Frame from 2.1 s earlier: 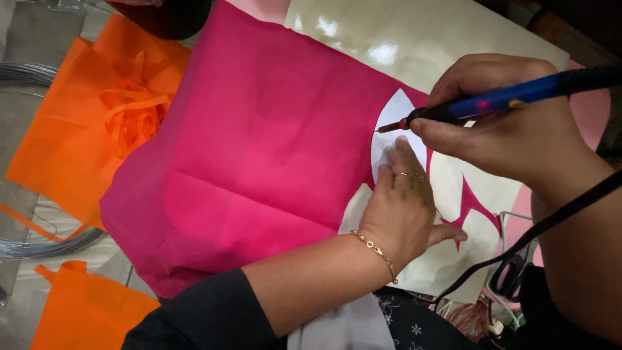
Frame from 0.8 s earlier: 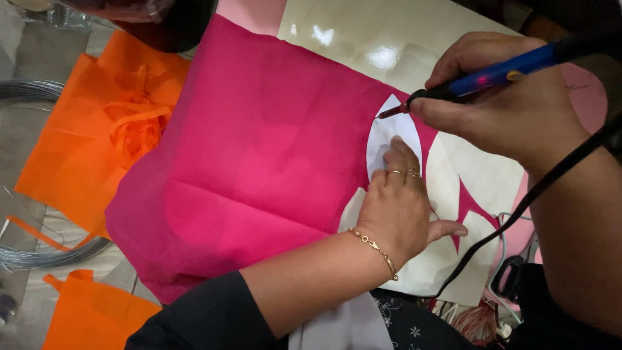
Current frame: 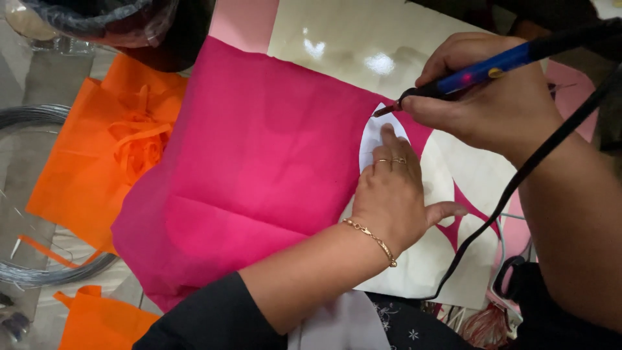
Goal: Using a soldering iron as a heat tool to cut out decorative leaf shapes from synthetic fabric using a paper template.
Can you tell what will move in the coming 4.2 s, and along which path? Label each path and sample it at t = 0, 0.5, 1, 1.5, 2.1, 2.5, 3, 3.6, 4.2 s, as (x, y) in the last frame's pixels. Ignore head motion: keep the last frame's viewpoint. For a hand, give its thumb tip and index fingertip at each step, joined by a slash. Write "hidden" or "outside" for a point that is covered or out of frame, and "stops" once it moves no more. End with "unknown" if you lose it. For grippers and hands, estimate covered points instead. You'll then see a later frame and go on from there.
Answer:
blue and black soldering iron: (473, 76) (478, 71) (480, 65) (483, 61) (484, 57) (486, 53) (489, 47) (507, 77) (516, 93)
left hand: (464, 210)/(399, 138) (466, 206)/(398, 133) (465, 205)/(397, 132) (464, 195)/(393, 126) (460, 197)/(393, 119) (462, 197)/(393, 118) (462, 197)/(392, 120) (455, 185)/(394, 117) (453, 185)/(392, 115)
right hand: (403, 99)/(423, 94) (406, 97)/(425, 90) (412, 91)/(431, 83) (409, 91)/(429, 78) (415, 87)/(433, 77) (417, 82)/(435, 72) (418, 81)/(436, 71) (429, 94)/(450, 87) (436, 104)/(457, 95)

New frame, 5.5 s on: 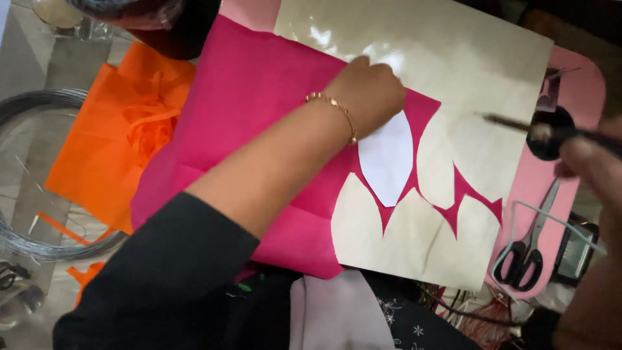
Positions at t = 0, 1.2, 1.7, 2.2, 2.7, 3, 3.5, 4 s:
blue and black soldering iron: (583, 139) (432, 211) (433, 203) (431, 200) (432, 204) (433, 205) (436, 207) (438, 211)
left hand: (364, 98)/(369, 118) (366, 123)/(376, 119) (360, 134)/(379, 119) (356, 129)/(371, 118) (357, 118)/(377, 112) (356, 142)/(380, 115) (354, 119)/(376, 118) (359, 116)/(379, 116)
right hand: (577, 172)/(569, 146) (381, 176)/(402, 182) (381, 172)/(397, 178) (378, 171)/(396, 176) (379, 176)/(398, 182) (378, 175)/(399, 181) (378, 180)/(400, 185) (378, 187)/(400, 190)

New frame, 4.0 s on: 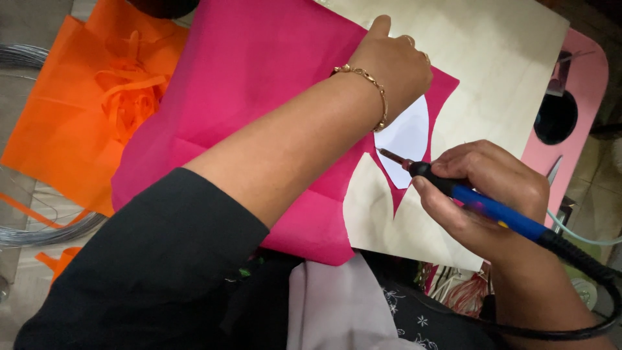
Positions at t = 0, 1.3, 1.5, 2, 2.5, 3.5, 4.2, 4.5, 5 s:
blue and black soldering iron: (483, 204) (493, 212) (496, 214) (502, 215) (500, 218) (496, 239) (496, 246) (496, 249) (496, 253)
left hand: (377, 96)/(397, 97) (380, 112)/(396, 107) (388, 123)/(397, 111) (386, 138)/(414, 110) (388, 140)/(419, 104) (385, 144)/(420, 103) (384, 144)/(419, 102) (378, 148)/(422, 100) (377, 149)/(422, 101)
right hand: (415, 177)/(439, 180) (419, 193)/(443, 187) (423, 197)/(446, 191) (430, 196)/(452, 187) (430, 199)/(453, 193) (431, 211)/(455, 209) (434, 214)/(460, 216) (435, 216)/(461, 220) (438, 219)/(462, 222)

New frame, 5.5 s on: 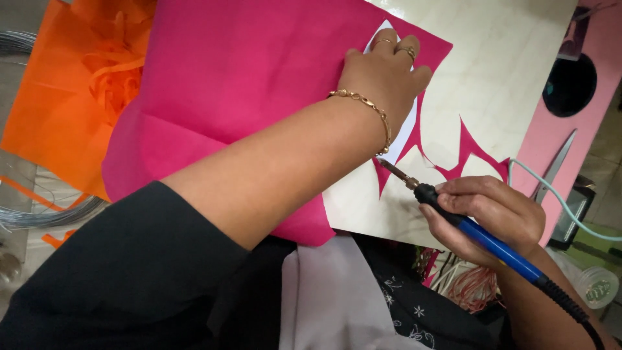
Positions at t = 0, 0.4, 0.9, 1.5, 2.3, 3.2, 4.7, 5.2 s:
blue and black soldering iron: (484, 239) (486, 243) (490, 251) (494, 258) (554, 205) (523, 178) (537, 176) outside
left hand: (375, 142)/(419, 72) (376, 139)/(418, 73) (372, 142)/(417, 76) (371, 142)/(416, 75) (369, 144)/(414, 73) (372, 148)/(414, 75) (376, 130)/(410, 75) (396, 146)/(403, 79)
right hand: (422, 202)/(448, 206) (425, 206)/(451, 209) (426, 211)/(454, 217) (427, 222)/(456, 225) (483, 199)/(498, 187) (459, 179)/(472, 169) (472, 175)/(492, 170) (584, 182)/(617, 197)

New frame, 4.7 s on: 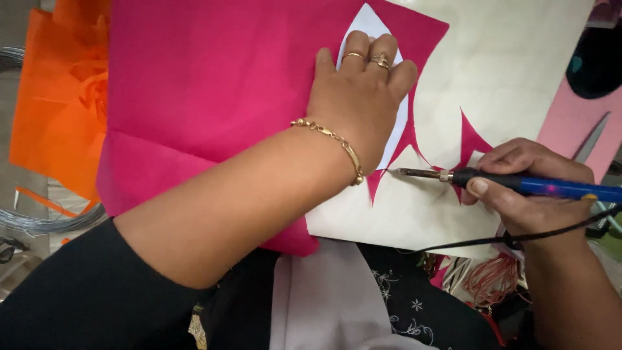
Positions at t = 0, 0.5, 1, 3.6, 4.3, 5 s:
blue and black soldering iron: (539, 187) outside outside (600, 58) stops
left hand: (364, 130)/(399, 66) (383, 150)/(385, 76) (314, 190)/(305, 122) outside/(379, 305) (376, 180)/(389, 122) (372, 174)/(397, 135)
right hand: (470, 179)/(492, 174) (601, 188)/outside outside outside (450, 161)/(456, 130) (413, 185)/(410, 162)

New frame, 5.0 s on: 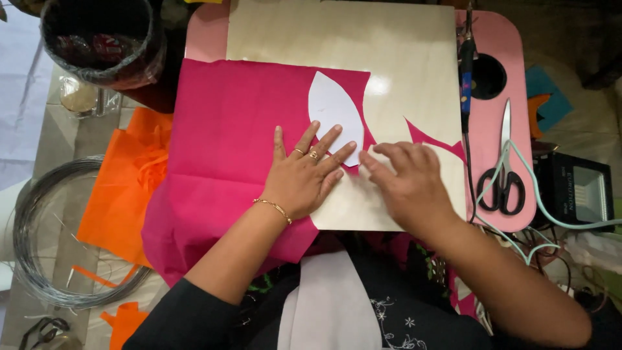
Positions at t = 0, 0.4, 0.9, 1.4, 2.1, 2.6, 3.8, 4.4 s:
magenta fabric sheet: (236, 160) (236, 160) (236, 160) (236, 160) (236, 160) (236, 160) (248, 174) (220, 202)
white paper leaf template: (335, 115) (335, 115) (335, 115) (335, 115) (335, 115) (329, 111) (333, 132) (333, 191)
left hand: (341, 172)/(353, 145) (340, 171)/(353, 145) (339, 171)/(352, 145) (339, 171)/(353, 147) (337, 172)/(352, 145) (337, 168)/(346, 136) (313, 109)/(313, 102) (323, 173)/(320, 177)
right hand: (372, 174)/(365, 158) (366, 182)/(357, 171) (374, 186)/(358, 178) (379, 178)/(368, 182) (371, 113)/(358, 98) (339, 119)/(347, 103) (332, 123)/(337, 119) (327, 171)/(301, 135)

